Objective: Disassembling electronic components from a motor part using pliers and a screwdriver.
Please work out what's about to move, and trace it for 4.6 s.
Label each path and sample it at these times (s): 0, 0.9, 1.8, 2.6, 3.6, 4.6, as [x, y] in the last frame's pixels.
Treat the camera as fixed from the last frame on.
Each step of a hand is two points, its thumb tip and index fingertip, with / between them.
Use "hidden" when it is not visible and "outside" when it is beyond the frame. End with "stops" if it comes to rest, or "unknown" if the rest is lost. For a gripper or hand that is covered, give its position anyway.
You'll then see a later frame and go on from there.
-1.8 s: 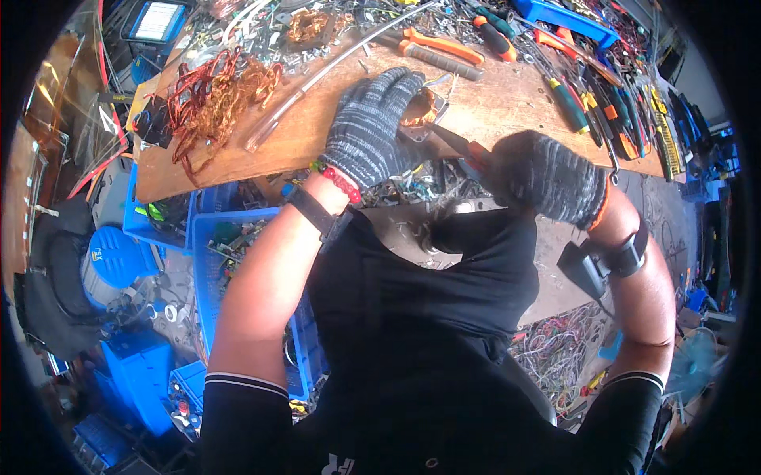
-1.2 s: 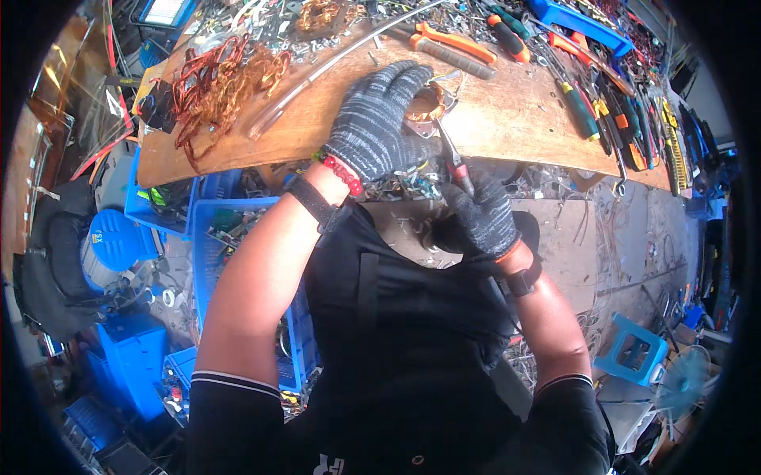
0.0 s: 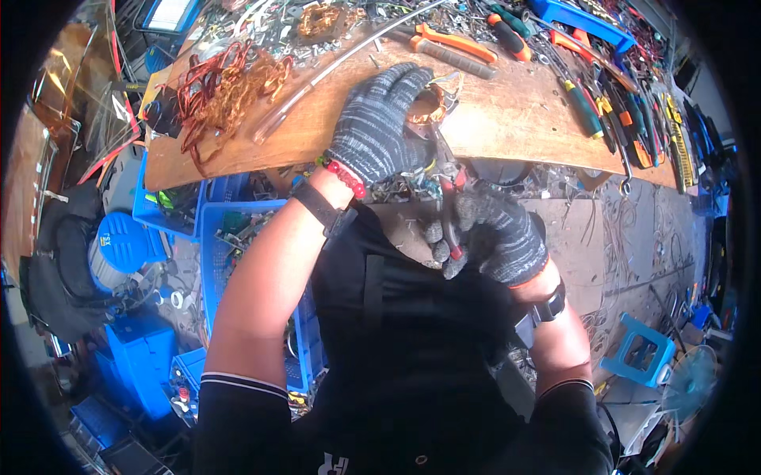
red-handled needle-nose pliers: [451, 180] [462, 180] [459, 183] [458, 193] [469, 186] [461, 185]
right hand: [467, 220]/[445, 192] [469, 231]/[457, 200] [469, 222]/[453, 208] [464, 222]/[447, 217] [468, 230]/[459, 206] [465, 232]/[456, 212]

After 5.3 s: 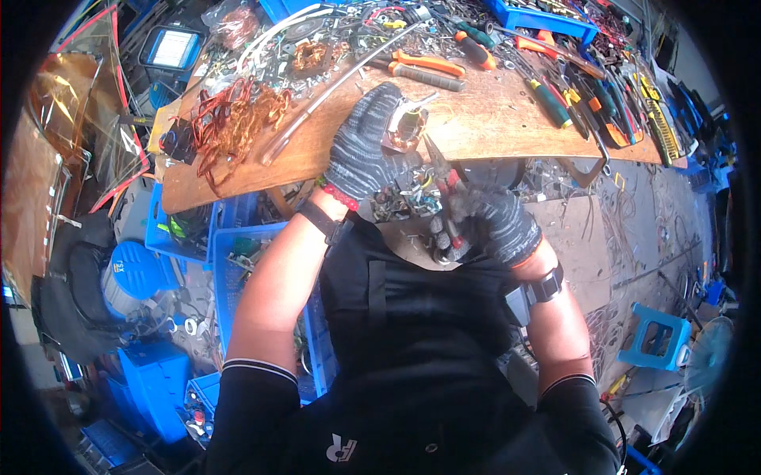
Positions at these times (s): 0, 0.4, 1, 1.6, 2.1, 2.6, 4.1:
copper-wound motor stator: [407, 126] [403, 123] [397, 119] [382, 116] [375, 124] [381, 125] [380, 127]
red-handled needle-nose pliers: [447, 183] [445, 188] [452, 188] [465, 188] [448, 170] [443, 157] [440, 162]
left hand: [415, 149]/[397, 96] [409, 144]/[390, 92] [413, 151]/[385, 89] [404, 142]/[369, 81] [384, 146]/[375, 91] [387, 146]/[377, 94] [388, 148]/[386, 99]
right hand: [453, 227]/[445, 208] [451, 223]/[439, 211] [454, 207]/[441, 203] [461, 214]/[456, 211] [461, 192]/[468, 176] [452, 176]/[462, 173] [455, 183]/[460, 176]

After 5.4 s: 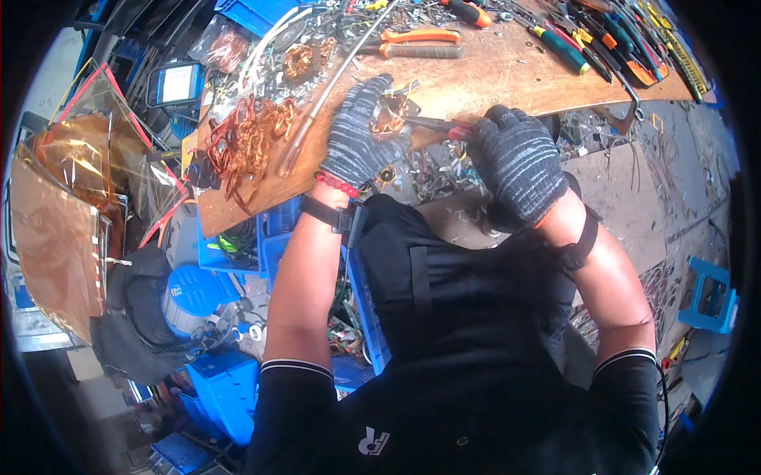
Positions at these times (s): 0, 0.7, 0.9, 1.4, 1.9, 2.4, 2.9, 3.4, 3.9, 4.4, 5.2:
copper-wound motor stator: [392, 114] [394, 115] [393, 115] [396, 115] [393, 111] [399, 114] [407, 115] [406, 113] [406, 112] [407, 111] [413, 115]
red-handled needle-nose pliers: [457, 131] [462, 129] [460, 128] [460, 127] [494, 136] [464, 126] [510, 164] [537, 158] [459, 156] [460, 152] [462, 176]
left hand: [403, 135]/[388, 82] [405, 136]/[387, 81] [405, 135]/[386, 82] [407, 132]/[395, 87] [405, 131]/[392, 85] [407, 124]/[397, 83] [414, 130]/[404, 85] [417, 132]/[405, 83] [419, 129]/[402, 80] [417, 128]/[401, 80] [423, 133]/[407, 83]
right hand: [479, 145]/[484, 136] [491, 185]/[474, 131] [487, 169]/[482, 128] [487, 147]/[486, 129] [507, 156]/[510, 144] [485, 138]/[490, 127] [518, 182]/[519, 165] [541, 187]/[538, 176] [473, 188]/[464, 180] [480, 195]/[471, 177] [475, 206]/[463, 171]

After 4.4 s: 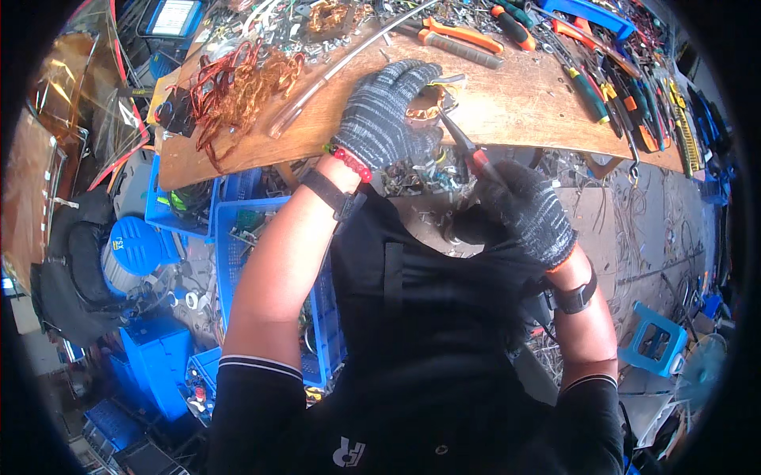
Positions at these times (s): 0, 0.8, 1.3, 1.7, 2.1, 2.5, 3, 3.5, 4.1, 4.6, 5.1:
copper-wound motor stator: [429, 103] [433, 108] [434, 106] [430, 106] [432, 108] [432, 95] [426, 99] [431, 93] [433, 92] [433, 93] [446, 97]
red-handled needle-nose pliers: [478, 160] [470, 184] [472, 176] [468, 167] [467, 170] [557, 84] [540, 78] stops
left hand: [432, 123]/[435, 71] [436, 130]/[439, 75] [437, 131]/[440, 74] [431, 128]/[437, 73] [437, 131]/[438, 73] [437, 121]/[424, 62] [432, 115]/[422, 62] [440, 117]/[423, 61] [440, 120]/[425, 62] [433, 113]/[425, 63] [439, 112]/[436, 62]
right hand: [485, 208]/[479, 188] [473, 216]/[471, 179] [471, 205]/[469, 186] [471, 203]/[467, 169] [470, 207]/[469, 171] [548, 88]/[562, 88] [439, 103]/[438, 89] [443, 158]/[432, 153] [453, 127]/[450, 124] [442, 135]/[436, 120] [453, 138]/[449, 125]

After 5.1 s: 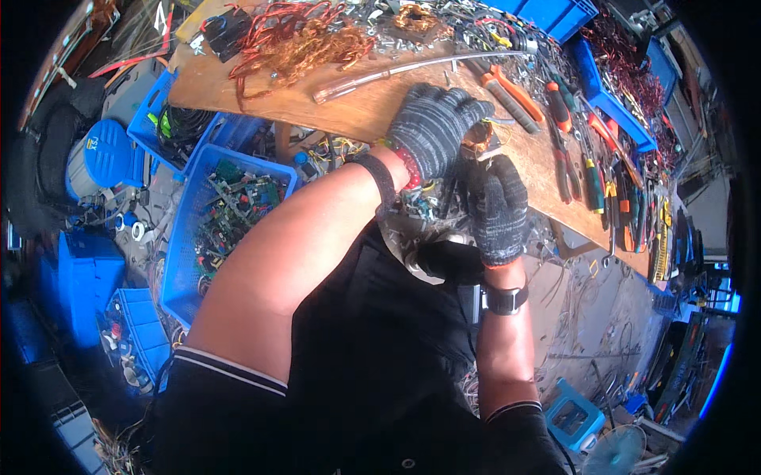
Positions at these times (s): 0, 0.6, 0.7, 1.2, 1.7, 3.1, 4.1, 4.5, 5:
copper-wound motor stator: [479, 139] [478, 136] [479, 135] [479, 131] [479, 134] [467, 130] [468, 132] [459, 130] [469, 132]
left hand: [467, 149]/[486, 106] [468, 154]/[485, 107] [466, 153]/[480, 106] [477, 160]/[476, 119] [478, 161]/[485, 107] [454, 133]/[447, 118] [456, 139]/[457, 121] [443, 117]/[441, 108] [452, 138]/[454, 126]
right hand: [474, 177]/[474, 164] [508, 168]/[501, 160] [506, 161]/[516, 139] [492, 83]/[493, 67] [539, 99]/[539, 75] [463, 162]/[478, 131] [460, 171]/[479, 133] stops

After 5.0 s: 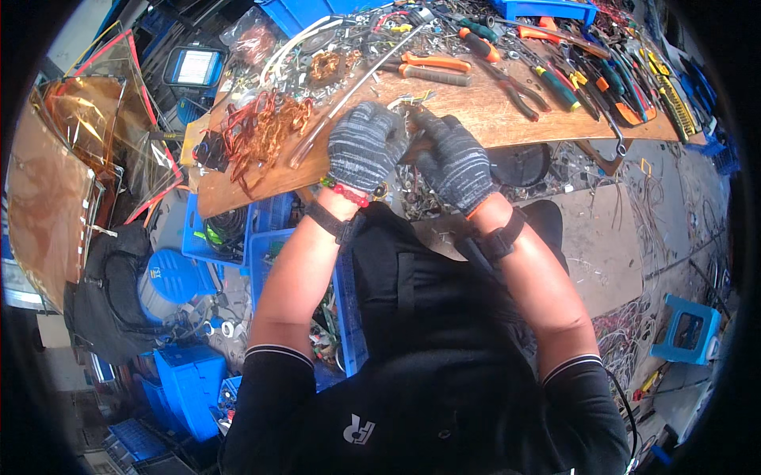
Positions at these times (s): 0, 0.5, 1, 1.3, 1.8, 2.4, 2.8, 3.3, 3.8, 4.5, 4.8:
copper-wound motor stator: [409, 121] [408, 120] [401, 125] [401, 124] [397, 124] [399, 122] [399, 120] [402, 120] [399, 130] [398, 132] [388, 138]
left hand: [401, 134]/[396, 124] [397, 134]/[395, 123] [376, 133]/[371, 127] [399, 146]/[388, 125] [372, 107]/[374, 103] [368, 94]/[356, 78] [399, 142]/[393, 128] [397, 134]/[396, 126] [392, 158]/[384, 149] [359, 140]/[357, 148] [372, 159]/[366, 148]
right hand: [422, 154]/[419, 116] [418, 151]/[413, 114] [419, 156]/[414, 114] [418, 159]/[416, 116] [419, 153]/[413, 117] [409, 122]/[408, 119] [406, 117]/[408, 119] [407, 119]/[400, 116] [402, 119]/[400, 118] [405, 125]/[402, 121] [396, 131]/[397, 127]

